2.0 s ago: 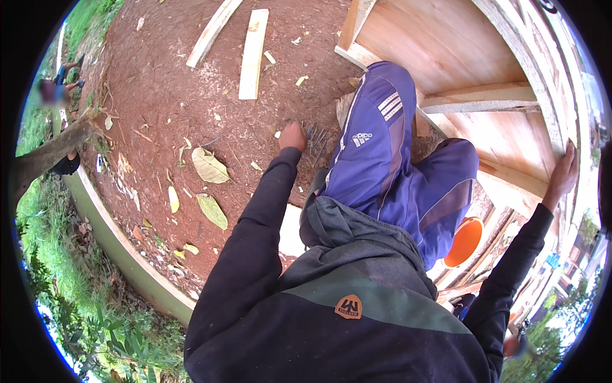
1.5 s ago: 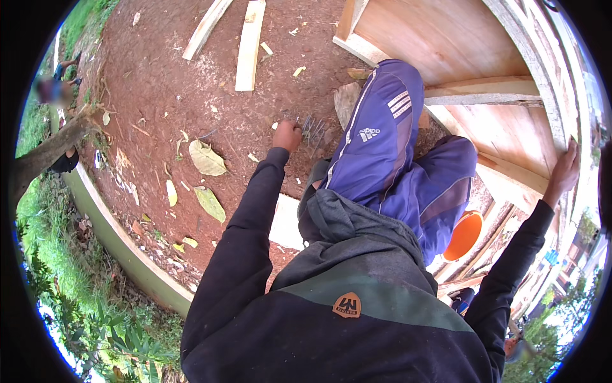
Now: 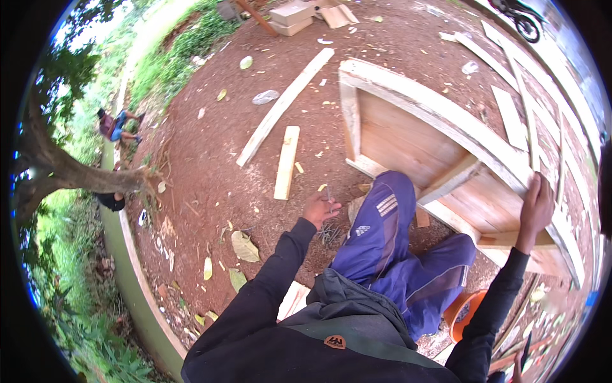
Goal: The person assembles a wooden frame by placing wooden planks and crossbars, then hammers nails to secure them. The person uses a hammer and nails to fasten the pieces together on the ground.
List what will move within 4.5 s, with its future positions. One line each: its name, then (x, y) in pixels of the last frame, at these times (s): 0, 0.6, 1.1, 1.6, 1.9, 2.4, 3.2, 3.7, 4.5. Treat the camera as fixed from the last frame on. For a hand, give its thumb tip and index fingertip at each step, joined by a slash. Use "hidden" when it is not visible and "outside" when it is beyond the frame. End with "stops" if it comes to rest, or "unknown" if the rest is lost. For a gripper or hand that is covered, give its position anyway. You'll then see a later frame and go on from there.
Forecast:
wooden frame with plywood panel: (478, 196) (485, 190) (491, 191) (500, 194) (492, 187) (494, 193) (497, 187) (505, 188) (503, 195)
claw hammer with red and blue handle: hidden hidden hidden hidden hidden hidden hidden (435, 323) (563, 186)
long steel nail: (329, 195) (489, 112) (488, 116) (485, 104) (473, 89) (478, 88) (485, 109) (494, 119) (496, 120)
left hand: (330, 203)/(328, 195) (490, 120)/(489, 118) (492, 124)/(488, 122) (490, 113)/(486, 111) (478, 96)/(474, 92) (480, 98)/(476, 97) (487, 122)/(482, 120) (494, 129)/(489, 127) (498, 130)/(490, 128)
right hand: (537, 175)/(537, 171) (530, 174)/(530, 172) (530, 172)/(531, 171) (477, 292)/(481, 286) (406, 329)/(412, 333) (391, 323)/(397, 325) (396, 311)/(402, 312) (426, 314)/(421, 323) (547, 247)/(541, 236)

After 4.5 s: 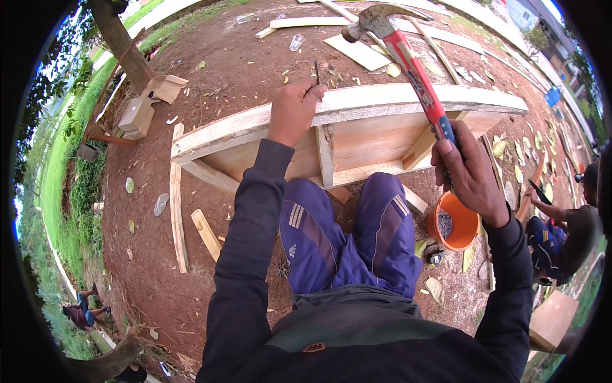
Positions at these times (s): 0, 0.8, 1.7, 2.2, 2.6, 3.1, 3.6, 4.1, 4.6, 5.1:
claw hammer with red and blue handle: (416, 77) (437, 17) (468, 21) (388, 64) (390, 62) (388, 63) (379, 59) (395, 46) (403, 40) (410, 34)
left hand: (324, 88)/(319, 91) (324, 89)/(320, 91) (324, 91)/(320, 94) (326, 92)/(321, 93) (325, 90)/(320, 93) (323, 83)/(320, 94) (324, 83)/(318, 94) (325, 84)/(317, 95) (323, 87)/(316, 97) (300, 86)/(293, 91)
right hand: (442, 140)/(433, 134) (444, 63)/(453, 72) (450, 44)/(455, 58) (433, 86)/(443, 84) (429, 86)/(444, 91) (428, 97)/(429, 92) (425, 79)/(439, 79) (434, 74)/(445, 81) (450, 20)/(458, 46) (432, 75)/(442, 85)

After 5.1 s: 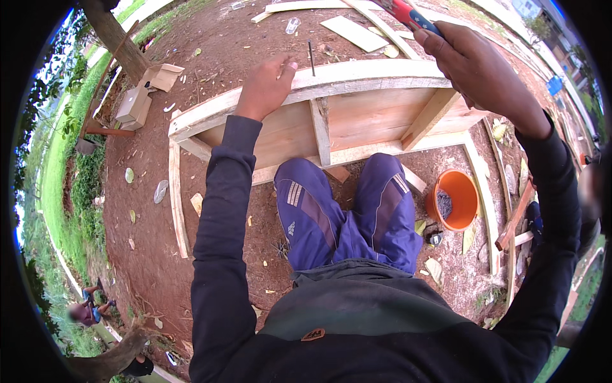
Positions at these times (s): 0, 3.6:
claw hammer with red and blue handle: (400, 10) (370, 63)
left hand: (295, 64)/(288, 70) (265, 80)/(261, 91)
right hand: (422, 47)/(434, 58) (416, 18)/(434, 47)

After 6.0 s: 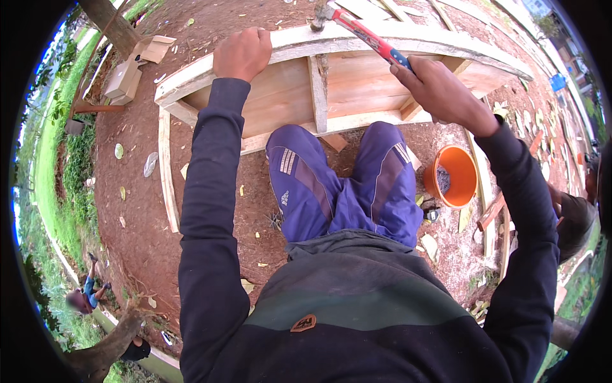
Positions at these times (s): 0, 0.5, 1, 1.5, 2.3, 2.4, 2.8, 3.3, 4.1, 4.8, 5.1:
wooden frame with plywood panel: (361, 77) (361, 77) (361, 77) (388, 74) (368, 69) (355, 67) (290, 87) (269, 105) (259, 105) stops
claw hammer with red and blue handle: (368, 37) (368, 39) (445, 92) (420, 180) (452, 159) (452, 163) (452, 166) (450, 51) (420, 6) stops
left hand: (261, 31)/(254, 43) (262, 31)/(255, 43) (301, 36)/(277, 29) (376, 62)/(353, 17) (331, 41)/(324, 15) (315, 36)/(308, 10) (239, 68)/(236, 39) (227, 91)/(225, 49) (264, 224)/(262, 224) (272, 218)/(271, 215) (276, 219)/(276, 218)
right hand: (402, 49)/(416, 60) (395, 72)/(414, 83) (443, 132)/(441, 146) (413, 207)/(407, 215) (441, 184)/(436, 192) (442, 189)/(437, 196) (442, 191)/(439, 199) (443, 89)/(441, 96) (426, 43)/(440, 45) stops

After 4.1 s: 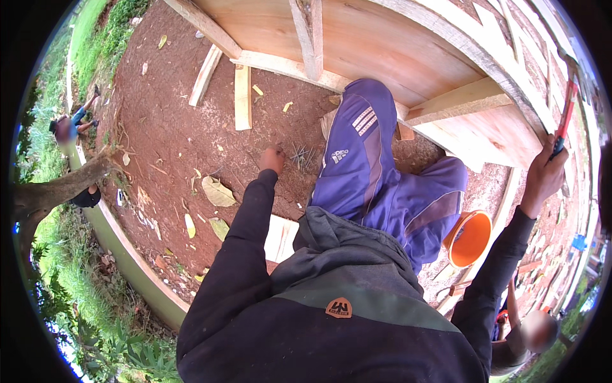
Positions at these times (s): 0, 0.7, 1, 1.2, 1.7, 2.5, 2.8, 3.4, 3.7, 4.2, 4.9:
wooden frame with plywood panel: (382, 43) (382, 43) (382, 43) (382, 43) (439, 81) (455, 74) (461, 79) stops
claw hammer with red and blue handle: (567, 110) (566, 105) (565, 109) (555, 105) (550, 103) (548, 99) (567, 104) (587, 131) (585, 133) (582, 133) hidden
long steel nail: hidden hidden hidden hidden (480, 69) (527, 61) (526, 62) (528, 66) (528, 67) (529, 67) (529, 73)
long steel nail: hidden hidden hidden hidden (463, 55) (512, 45) (511, 47) (509, 54) (509, 54) (509, 56) (483, 13)
left hand: (285, 149)/(282, 147) (295, 148)/(296, 146) (298, 152)/(298, 150) (293, 148)/(292, 144) (470, 72)/(471, 61) (518, 60)/(512, 51) (519, 61)/(512, 52) (518, 65)/(513, 57) (518, 67)/(513, 57) (520, 68)/(513, 58) (485, 21)/(466, 19)
right hand: (548, 136)/(553, 147) (549, 136)/(556, 149) (548, 137)/(555, 150) (544, 134)/(550, 146) (544, 130)/(550, 142) (541, 132)/(548, 147) (556, 147)/(559, 161) (586, 181)/(582, 189) (582, 185)/(582, 194) (581, 181)/(578, 194) unknown

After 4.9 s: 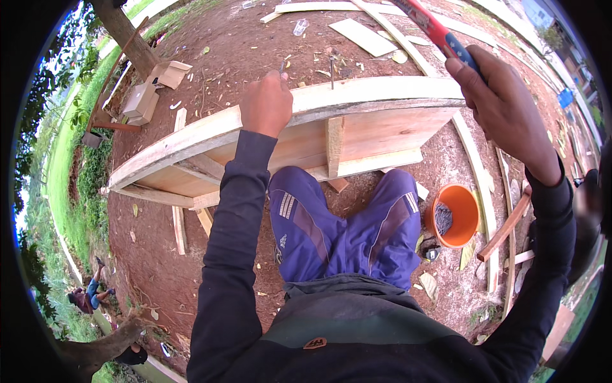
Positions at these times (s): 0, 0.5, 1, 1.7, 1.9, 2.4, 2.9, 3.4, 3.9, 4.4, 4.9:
claw hammer with red and blue handle: (427, 24) (503, 43) (547, 44) (423, 60) (521, 57) (399, 85) (386, 101) (402, 102) (402, 67) (393, 77) (435, 61)
long steel nail: (281, 70) (280, 66) (284, 63) (276, 67) (282, 61) (281, 61) (275, 61) (326, 79) stops
left hand: (285, 76)/(277, 87) (281, 76)/(275, 86) (278, 76)/(272, 88) (280, 75)/(272, 84) (283, 70)/(277, 80) (283, 70)/(275, 81) (291, 66)/(284, 72) (333, 81)/(323, 89) (338, 81)/(324, 89) (339, 83)/(326, 87) (336, 85)/(329, 83)
right hand: (459, 61)/(467, 74) (487, 11)/(483, 41) (513, 26)/(501, 40) (454, 100)/(462, 107) (524, 47)/(514, 60) (428, 110)/(443, 122) (409, 143)/(426, 151) (416, 147)/(428, 159) (438, 125)/(457, 127) (438, 123)/(459, 125) (457, 102)/(469, 111)

